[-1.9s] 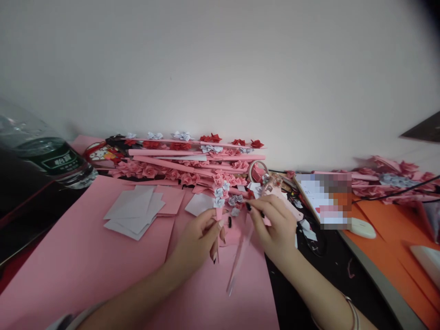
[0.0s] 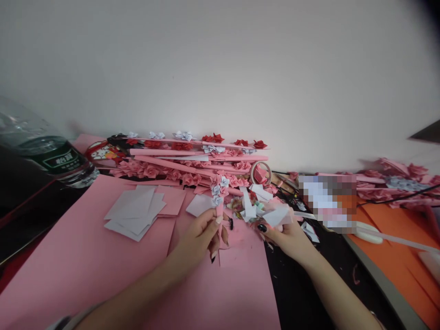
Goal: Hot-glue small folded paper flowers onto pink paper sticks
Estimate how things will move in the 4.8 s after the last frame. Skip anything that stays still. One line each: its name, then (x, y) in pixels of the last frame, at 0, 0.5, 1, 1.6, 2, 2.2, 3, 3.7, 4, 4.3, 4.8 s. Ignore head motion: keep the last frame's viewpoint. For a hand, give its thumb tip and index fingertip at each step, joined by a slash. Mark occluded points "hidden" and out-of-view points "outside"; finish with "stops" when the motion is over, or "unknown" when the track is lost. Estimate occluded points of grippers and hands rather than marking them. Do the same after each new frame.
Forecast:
pink hot glue gun: (267, 214) (263, 215) (263, 215) (262, 215) (262, 216) (263, 216) (265, 215) (258, 219) (258, 221) (257, 222) (261, 217)
left hand: (225, 216)/(223, 230) (224, 218)/(222, 232) (224, 218)/(221, 232) (224, 217)/(222, 231) (223, 218)/(221, 233) (224, 218)/(223, 231) (225, 221)/(224, 232) (224, 222)/(223, 240) stops
right hand: (257, 224)/(250, 210) (256, 224)/(249, 211) (256, 224)/(250, 216) (255, 225)/(253, 225) (255, 224)/(252, 224) (255, 224)/(252, 223) (261, 222)/(256, 223) (257, 226)/(252, 231) (255, 228)/(251, 232) (255, 229)/(254, 236) (257, 227)/(250, 229)

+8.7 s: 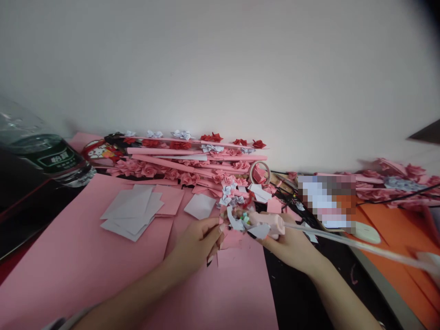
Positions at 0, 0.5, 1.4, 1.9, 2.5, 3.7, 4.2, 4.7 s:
pink paper stick with white flowers: (223, 209) (221, 209) (222, 209) (221, 208) (222, 208) (212, 199) (212, 201) (220, 207)
pink hot glue gun: (256, 222) (259, 216) (257, 223) (262, 220) (256, 223) (279, 196) (278, 201) (278, 201)
left hand: (224, 225)/(218, 241) (224, 224)/(218, 241) (222, 223)/(217, 239) (223, 223)/(217, 239) (223, 223)/(217, 239) (219, 214)/(219, 225) (218, 215)/(221, 220) (227, 223)/(221, 240)
right hand: (255, 229)/(247, 232) (259, 225)/(252, 229) (256, 230)/(253, 236) (258, 228)/(254, 234) (254, 230)/(247, 232) (286, 205)/(283, 191) (256, 210)/(252, 208) (244, 221)/(236, 220)

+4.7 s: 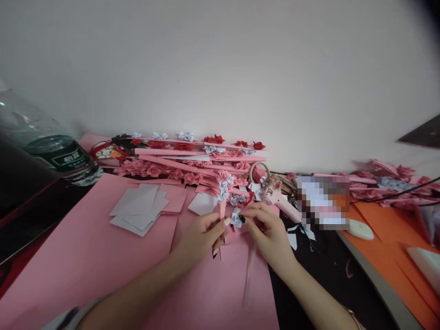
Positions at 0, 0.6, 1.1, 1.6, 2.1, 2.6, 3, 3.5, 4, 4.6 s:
pink paper stick with white flowers: (223, 204) (215, 199) (210, 196) (204, 193) (205, 195) (206, 195) stops
small white paper flower: (223, 202) (223, 202) (223, 202) (222, 203) (222, 206) (223, 216) (224, 214) stops
left hand: (230, 219)/(224, 235) (224, 213)/(221, 228) (220, 209)/(218, 222) (214, 205)/(213, 218) (215, 206)/(218, 211) (216, 207)/(220, 209) (217, 207)/(220, 210) (218, 208)/(219, 217) (218, 209)/(217, 219) (219, 208)/(216, 222)
right hand: (246, 218)/(239, 217) (265, 202)/(260, 193) (243, 210)/(243, 212) (230, 199)/(222, 200) (231, 202)/(225, 206) (235, 209)/(229, 210) (234, 209)/(225, 211) (231, 211)/(225, 212) (229, 212)/(224, 211) (232, 208)/(228, 215)

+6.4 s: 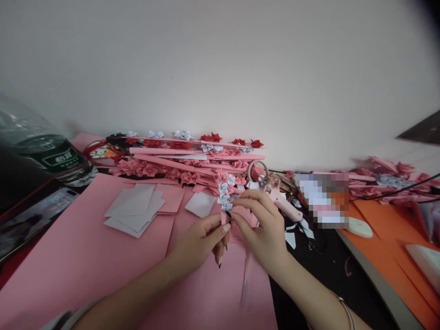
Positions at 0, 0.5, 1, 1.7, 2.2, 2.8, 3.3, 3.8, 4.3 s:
pink paper stick with white flowers: (223, 206) (223, 205) (224, 205) (221, 201) (202, 190) (205, 190) (205, 191) (207, 191) (208, 192)
small white paper flower: hidden hidden hidden hidden hidden (238, 209) (234, 218) stops
small white paper flower: (227, 205) (226, 204) (226, 204) (222, 204) (204, 191) (207, 191) (206, 191) (209, 192) (210, 193)
left hand: (232, 225)/(225, 239) (232, 225)/(225, 239) (233, 226)/(228, 229) (230, 222)/(223, 229) (213, 206)/(214, 219) (215, 207)/(219, 204) (214, 207)/(219, 204) (217, 209)/(220, 205) (218, 210)/(222, 205)
right hand: (237, 208)/(232, 205) (238, 207)/(233, 204) (237, 209)/(230, 211) (243, 204)/(237, 205) (257, 197)/(253, 203) (245, 208)/(241, 207) (246, 207)/(239, 209) (243, 204)/(238, 205) (243, 205)/(239, 207)

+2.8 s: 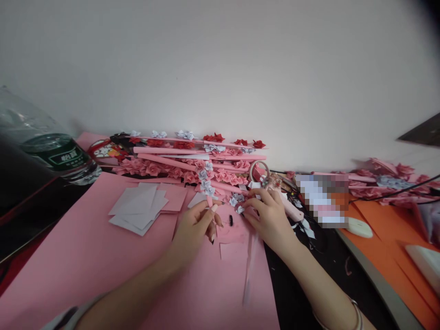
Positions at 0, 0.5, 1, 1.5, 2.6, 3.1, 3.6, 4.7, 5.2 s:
pink paper stick with white flowers: (208, 190) (208, 190) (210, 190) (211, 191) (212, 191) (211, 191) (215, 195) stops
pink hot glue gun: (279, 194) (279, 194) (279, 194) (279, 194) (279, 194) (279, 194) (279, 194) (286, 186) (264, 215)
small white paper flower: (240, 209) (236, 217) (236, 217) (236, 217) (236, 217) (236, 217) (236, 217) (236, 217) hidden
left hand: (218, 206)/(222, 203) (218, 206)/(222, 203) (220, 208)/(223, 205) (221, 209)/(224, 204) (221, 208)/(224, 205) (220, 210)/(224, 204) (225, 215)/(229, 208) (223, 212)/(228, 207) (225, 215)/(224, 228)
right hand: (247, 208)/(243, 207) (248, 206)/(241, 209) (245, 204)/(240, 204) (245, 205)/(241, 207) (247, 205)/(243, 206) (249, 205)/(243, 208) (248, 206)/(242, 207) (287, 199)/(292, 186) (257, 225)/(254, 224)

